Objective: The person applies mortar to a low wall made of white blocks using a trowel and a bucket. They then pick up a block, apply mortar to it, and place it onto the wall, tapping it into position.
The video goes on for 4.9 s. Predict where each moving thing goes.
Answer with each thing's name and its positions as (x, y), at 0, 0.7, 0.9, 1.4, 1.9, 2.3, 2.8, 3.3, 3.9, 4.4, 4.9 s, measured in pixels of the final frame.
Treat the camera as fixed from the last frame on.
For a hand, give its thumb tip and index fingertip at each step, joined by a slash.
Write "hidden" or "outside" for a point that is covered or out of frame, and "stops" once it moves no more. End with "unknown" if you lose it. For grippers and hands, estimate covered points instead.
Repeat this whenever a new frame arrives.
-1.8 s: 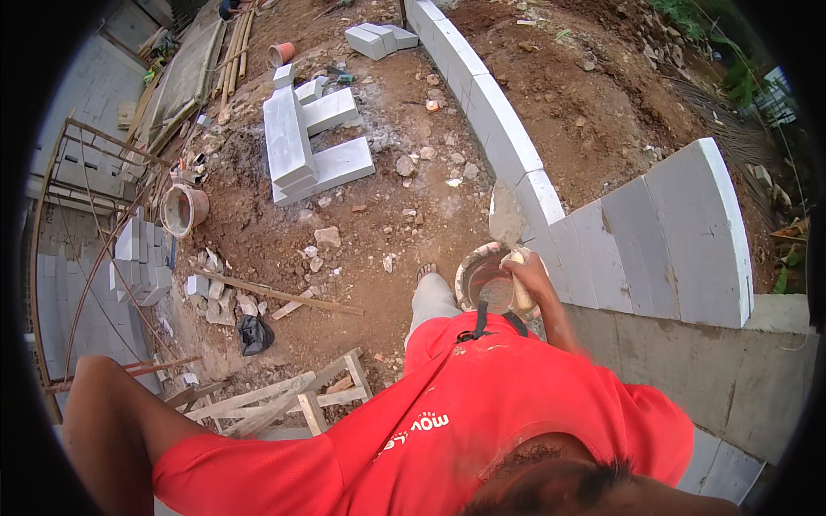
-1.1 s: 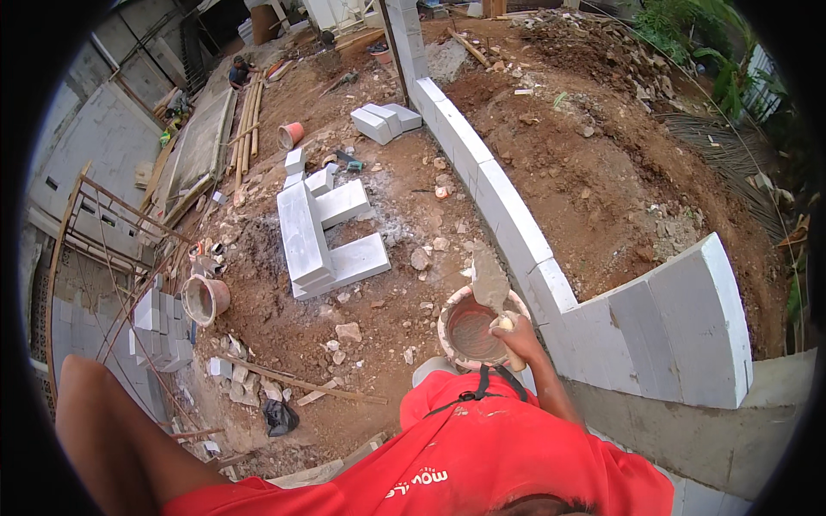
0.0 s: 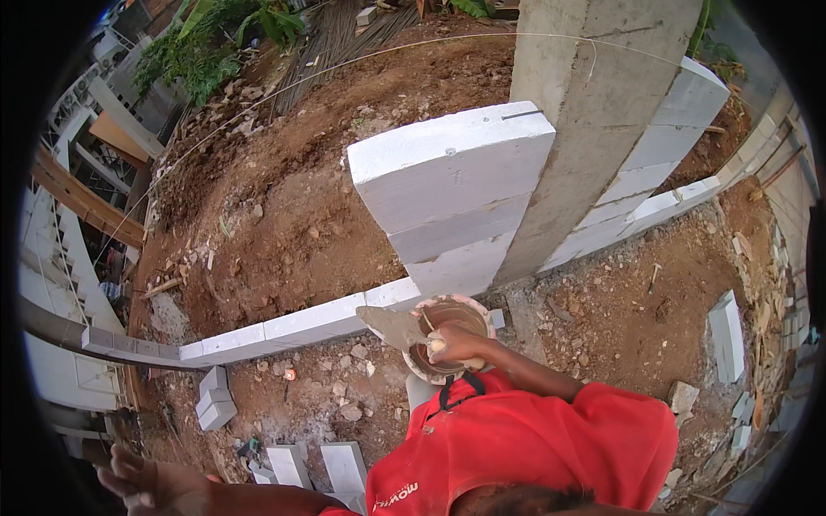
mortar-stained pink bucket: (450, 335) (477, 389) (491, 401) (500, 455) (486, 422) (470, 355) (505, 353) (502, 349) (499, 353) (508, 355) (395, 350)
trowel with wooden handle: (405, 333) (517, 358) (535, 377) (563, 432) (560, 435) (540, 404) (525, 372) (512, 387) (533, 363) (483, 389) (552, 289)
left hand: (132, 459)/(127, 424) (441, 381)/(432, 370) (452, 386)/(450, 370) (479, 452)/(483, 426) (486, 426)/(483, 417) (485, 364)/(477, 348) (505, 365)/(498, 349) (493, 349)/(488, 336) (484, 340)/(497, 329) (492, 349)/(492, 332) (361, 345)/(361, 323)
right hand: (437, 358)/(437, 346) (489, 383)/(491, 379) (505, 401)/(506, 393) (533, 440)/(536, 435) (528, 451)/(534, 449) (531, 429)/(531, 429) (509, 390)/(529, 367) (500, 400)/(520, 383) (507, 396)/(520, 391) (484, 395)/(473, 390) (539, 336)/(542, 307)

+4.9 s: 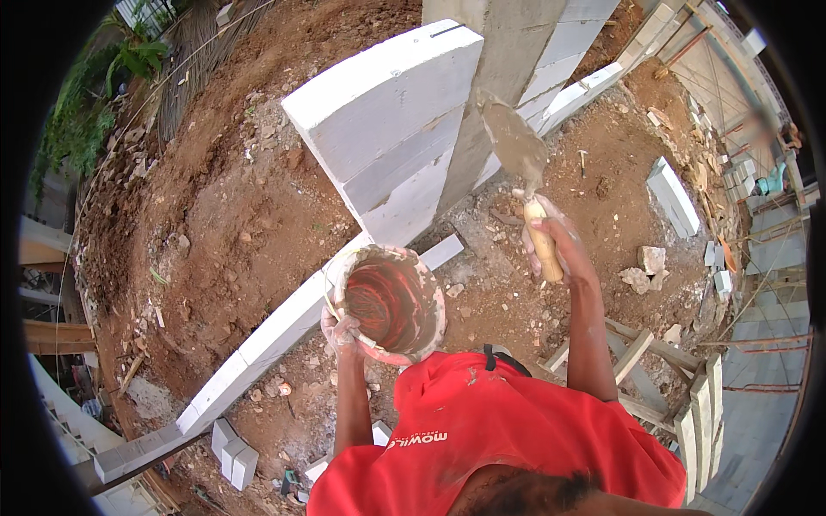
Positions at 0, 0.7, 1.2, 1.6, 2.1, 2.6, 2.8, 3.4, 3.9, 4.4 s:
mortar-stained pink bucket: (387, 304) (380, 317) (415, 298) (462, 288) (566, 308) (520, 362) (510, 365) (570, 342) (609, 306) (567, 305)
trowel with wooden handle: (527, 174) (528, 139) (464, 122) (547, 327) (603, 393) (614, 417) (621, 401) (605, 375) (623, 383) (607, 353)
left hand: (352, 315)/(341, 293) (359, 327)/(346, 312) (383, 305)/(373, 294) (438, 283)/(433, 270) (542, 297)/(557, 272) (495, 352)/(497, 341) (483, 363)/(483, 350) (542, 344)/(549, 318) (599, 298)/(599, 289) (546, 288)/(550, 276)
right hand: (535, 219)/(520, 196) (522, 175)/(521, 157) (476, 137)/(465, 165) (530, 359)/(538, 354) (570, 407)/(577, 406) (595, 421)/(588, 423) (603, 409)/(596, 411) (594, 393)/(590, 402) (609, 390)/(596, 395) (589, 361)/(588, 366)

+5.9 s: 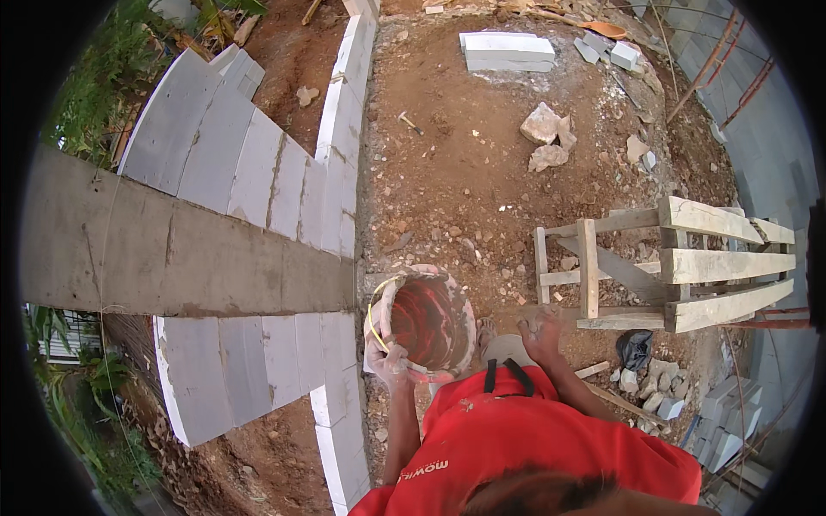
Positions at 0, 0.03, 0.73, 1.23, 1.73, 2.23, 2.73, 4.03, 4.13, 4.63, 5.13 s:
mortar-stained pink bucket: (422, 324) (424, 322) (424, 323) (381, 332) (342, 338) (389, 374) (419, 380) (440, 423) (437, 421) (439, 427) (446, 434)
trowel with wooden handle: (525, 313) (529, 309) (531, 252) (443, 242) (357, 243) (336, 296) (356, 295) (366, 390) (366, 393) (384, 396) (391, 404)
left hand: (404, 357)/(386, 330) (403, 355)/(385, 328) (415, 319)/(403, 331) (371, 318)/(369, 330) (344, 345)/(343, 354) (390, 385)/(399, 390) (427, 390)/(436, 391) (448, 430)/(457, 429) (445, 429)/(455, 428) (449, 433)/(458, 433) (462, 435)/(470, 434)
right hand: (524, 332)/(530, 328) (523, 327)/(530, 322) (517, 258)/(523, 258) (461, 267)/(469, 266) (383, 250)/(389, 243) (353, 278)/(350, 272) (360, 274)/(355, 268) (366, 369)/(362, 362) (367, 370)/(363, 363) (379, 374)/(373, 368) (384, 387)/(375, 382)

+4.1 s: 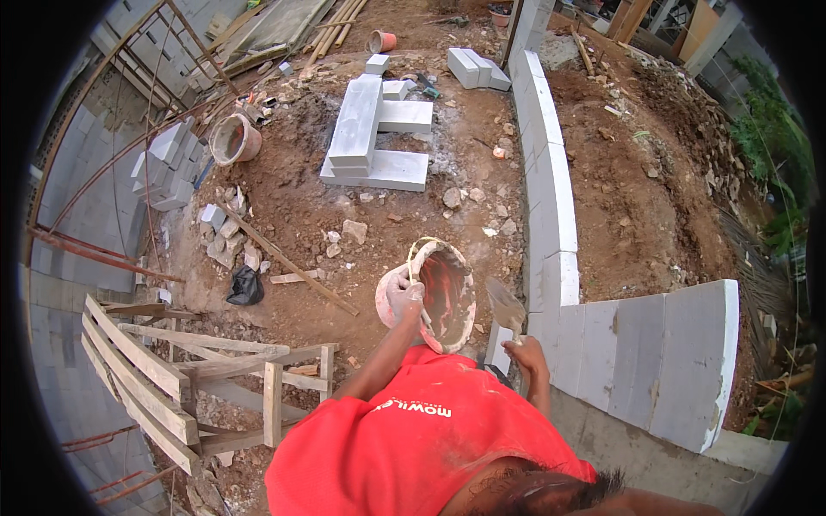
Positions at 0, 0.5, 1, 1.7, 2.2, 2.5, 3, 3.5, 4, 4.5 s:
mortar-stained pink bucket: (427, 294) (424, 289) (416, 280) (440, 242) (427, 210) (430, 165) (435, 149) (439, 130) (497, 126) (499, 121)
trowel with wooden handle: (510, 315) (491, 307) (485, 297) (514, 255) (499, 246) (498, 206) (567, 174) (540, 195) (557, 252) hidden
left hand: (418, 283)/(407, 286) (413, 279)/(402, 281) (399, 277)/(389, 281) (413, 244)/(402, 249) (398, 210)/(385, 213) (403, 162)/(392, 159) (402, 146)/(389, 144) (416, 124)/(406, 121) (482, 119)/(474, 114) (492, 116)/(485, 114)
right hand: (504, 345)/(509, 350) (492, 338)/(499, 341) (489, 321)/(499, 323) (522, 274)/(530, 279) (504, 261)/(512, 267) (503, 229)/(510, 236) (545, 187)/(549, 192) (527, 206)/(528, 217) (540, 253)/(536, 259) (534, 243)/(530, 248)

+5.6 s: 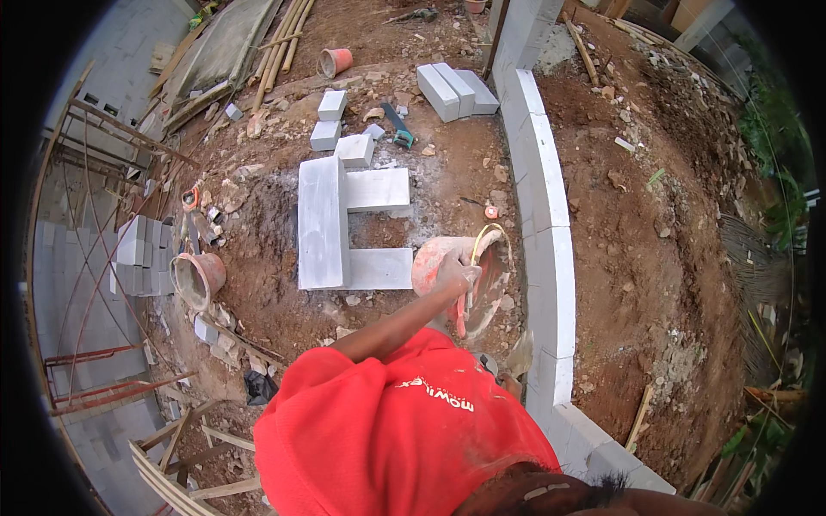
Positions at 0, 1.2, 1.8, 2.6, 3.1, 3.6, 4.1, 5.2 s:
mortar-stained pink bucket: (462, 277) (477, 356) (508, 363) (518, 325) (553, 394) (507, 434) (512, 483) (515, 506)
trowel with wooden handle: (519, 359) (500, 415) (485, 413) (465, 409) (453, 422) (442, 443) (395, 458) (410, 467)
left hand: (474, 272)/(464, 268) (483, 351)/(475, 346) (515, 350)/(508, 345) (519, 307)/(519, 301) (560, 373)/(565, 363) (530, 421)/(536, 416) (527, 471)/(534, 466) (529, 503)/(533, 500)
right hand: (498, 376)/(497, 377) (483, 413)/(480, 414) (483, 412)/(479, 414) (445, 408)/(443, 410) (439, 414)/(436, 415) (431, 435)/(425, 433) (396, 445)/(394, 442) (410, 460)/(400, 453)

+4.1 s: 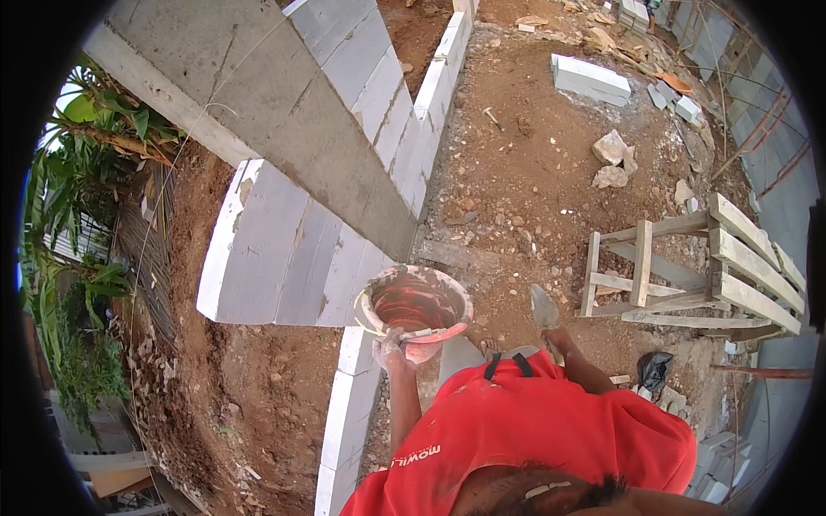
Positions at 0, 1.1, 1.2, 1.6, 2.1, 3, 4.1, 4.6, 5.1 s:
mortar-stained pink bucket: (416, 311) (419, 260) (428, 242) (479, 167) (486, 123) (493, 58) (473, 25) (455, 5) (452, 3)
trowel with wooden handle: (546, 316) (536, 289) (538, 272) (550, 230) (543, 165) (536, 71) (510, 39) (506, 29) (512, 32)
left hand: (395, 332)/(385, 335) (399, 262)/(393, 267) (408, 247)/(401, 252) (444, 171)/(442, 175) (465, 122)/(463, 123) (466, 57)/(466, 63) (458, 23)/(451, 22) (443, 4)/(439, 2) (438, 0)/outside
right hand: (539, 336)/(540, 338) (532, 306)/(540, 311) (536, 291)/(540, 294) (542, 241)/(542, 248) (539, 162)/(535, 173) (530, 76)/(524, 80) (504, 41)/(503, 45) (503, 31)/(503, 34) (511, 36)/(515, 40)

